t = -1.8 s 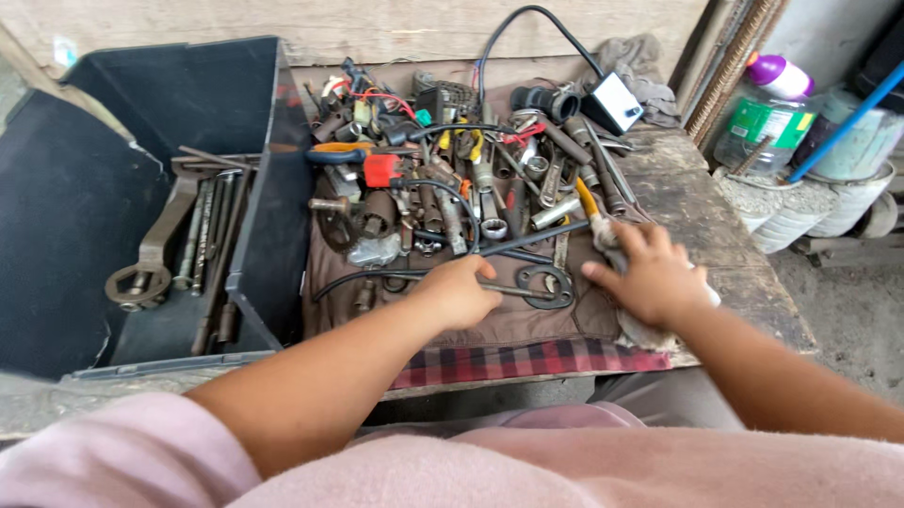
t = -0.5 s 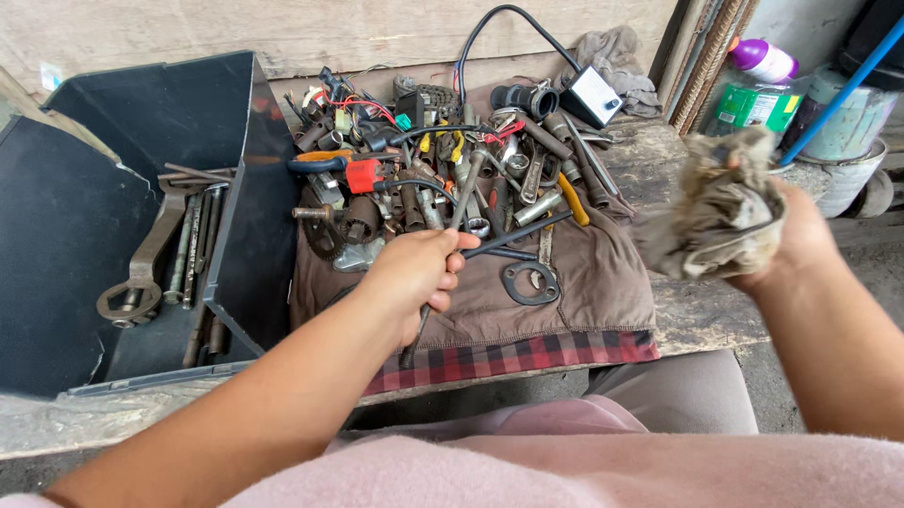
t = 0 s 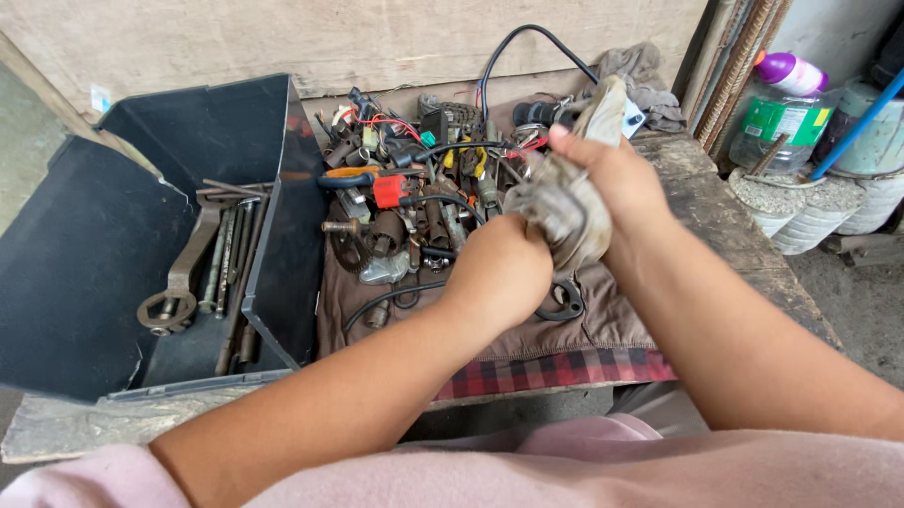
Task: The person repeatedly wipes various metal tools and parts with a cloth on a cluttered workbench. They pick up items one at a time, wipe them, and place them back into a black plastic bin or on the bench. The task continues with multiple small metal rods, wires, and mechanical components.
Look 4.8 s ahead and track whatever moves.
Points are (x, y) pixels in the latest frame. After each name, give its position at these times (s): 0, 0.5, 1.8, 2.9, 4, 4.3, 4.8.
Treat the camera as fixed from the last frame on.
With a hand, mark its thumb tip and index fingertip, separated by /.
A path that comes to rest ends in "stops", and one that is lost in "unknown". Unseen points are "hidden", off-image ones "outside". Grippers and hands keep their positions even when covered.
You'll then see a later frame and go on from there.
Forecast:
dirty beige rag: (568, 198) (688, 145) (641, 249) (631, 206) (632, 266) (669, 271) (552, 209)
long steel bolt: (492, 243) (515, 219) (504, 259) (514, 262) (433, 280) (440, 281) (455, 238)
left hand: (538, 228)/(542, 241) (530, 188)/(548, 219) (523, 243)/(506, 273) (534, 245)/(517, 280) (457, 246)/(452, 274) (461, 246)/(458, 275) (532, 228)/(528, 241)
right hand: (560, 133)/(564, 133) (729, 57)/(667, 61) (590, 161)/(588, 171) (627, 108)/(602, 138) (622, 243)/(610, 196) (655, 255)/(648, 204) (553, 141)/(528, 157)

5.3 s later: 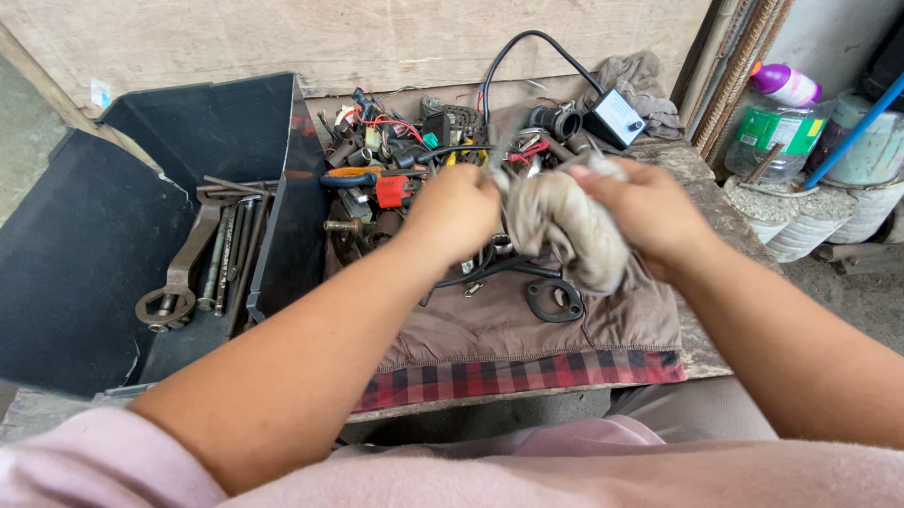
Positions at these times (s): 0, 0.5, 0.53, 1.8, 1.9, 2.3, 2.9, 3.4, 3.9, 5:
dirty beige rag: (565, 226) (604, 270) (607, 270) (637, 279) (636, 267) (664, 257) (566, 198) (558, 228) (542, 246) (556, 227)
long steel bolt: (477, 198) (430, 249) (433, 249) (432, 260) (438, 260) (440, 256) hidden hidden hidden (507, 209)
left hand: (494, 181)/(491, 191) (459, 232)/(451, 249) (461, 233)/(454, 250) (464, 244)/(454, 260) (467, 246)/(459, 262) (469, 241)/(460, 258) (546, 216)/(551, 249) (504, 178)/(487, 202) (502, 168)/(471, 194) (486, 195)/(491, 240)
right hand: (580, 172)/(565, 177) (613, 313)/(605, 244) (614, 308)/(600, 243) (619, 252)/(658, 225) (592, 266)/(647, 225) (666, 254)/(677, 208) (573, 119)/(545, 142) (529, 163)/(522, 184) (510, 240)/(531, 210) (550, 230)/(540, 187)

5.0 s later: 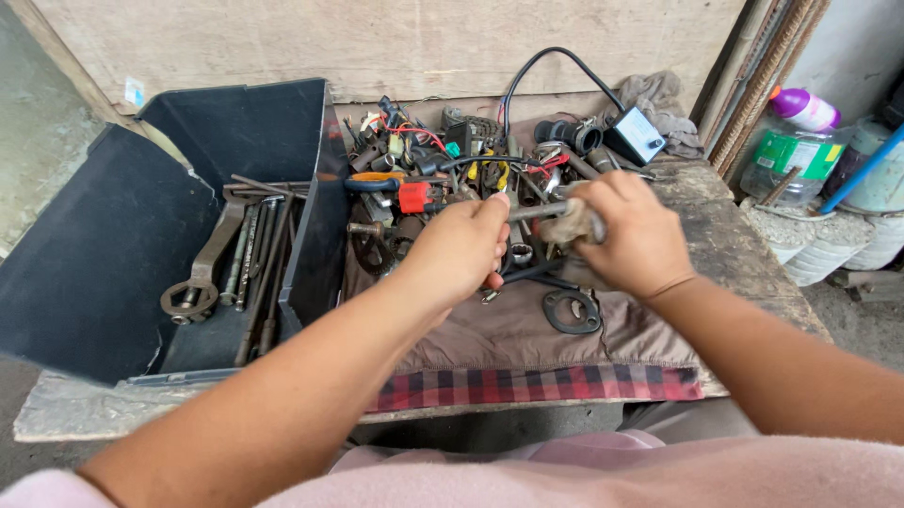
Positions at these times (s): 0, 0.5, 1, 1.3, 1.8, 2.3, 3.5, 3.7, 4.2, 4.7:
dirty beige rag: (576, 233) (558, 214) (584, 204) (733, 224) (536, 213) (530, 239) (576, 293) (552, 295) (546, 323) (535, 300)
long steel bolt: (530, 213) (522, 195) (532, 198) (527, 194) hidden hidden (466, 197) (426, 175) (188, 246) (255, 250)
left hand: (510, 199)/(512, 243) (500, 179)/(501, 224) (500, 198)/(508, 234) (481, 209)/(476, 241) (513, 210)/(510, 248) (518, 217)/(514, 257) (451, 170)/(455, 185) (430, 160)/(453, 182) (220, 215)/(223, 216) (254, 140)/(261, 135)
right hand: (570, 236)/(562, 193) (570, 218)/(560, 180) (595, 200)/(590, 169) (717, 208)/(722, 178) (539, 234)/(525, 184) (523, 232)/(517, 209) (578, 219)/(564, 228) (531, 224)/(525, 237) (493, 279)/(491, 277) (507, 244)/(501, 249)

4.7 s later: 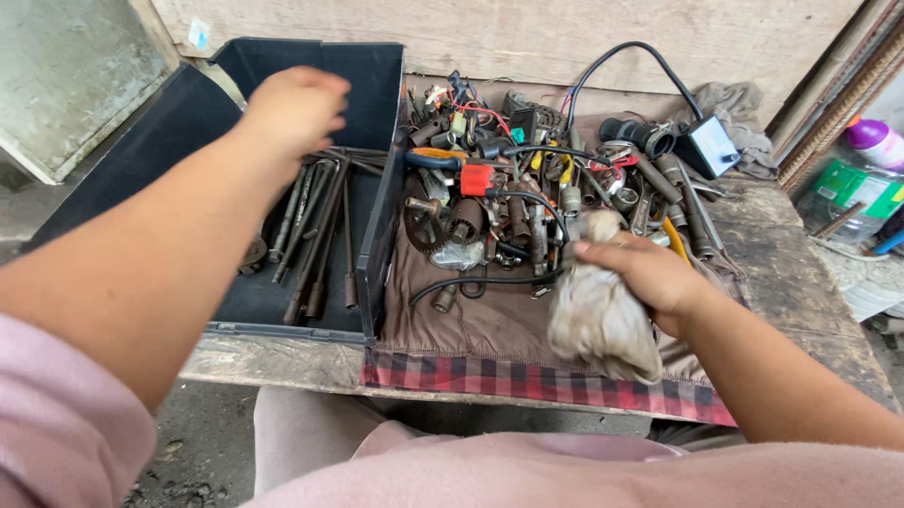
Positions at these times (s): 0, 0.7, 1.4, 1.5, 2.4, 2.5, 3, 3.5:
dirty beige rag: (600, 308) (660, 257) (679, 303) (680, 311) (774, 306) (747, 335) (741, 324) (838, 257)
black T-handle socket wrench: hidden hidden hidden hidden (643, 255) (640, 258) (600, 190) (527, 166)
left hand: (340, 101)/(345, 98) (613, 208)/(599, 201) (632, 257)/(641, 270) (621, 273)/(624, 284) (619, 277)/(600, 255) (597, 273)/(593, 242) (622, 175)/(608, 171) (464, 114)/(477, 139)
right hand: (582, 246)/(569, 249) (722, 254)/(713, 270) (743, 259)/(683, 252) (758, 251)/(690, 256) (741, 289)/(773, 247) (701, 306)/(740, 260) (732, 303)/(746, 282) (878, 193)/(854, 181)

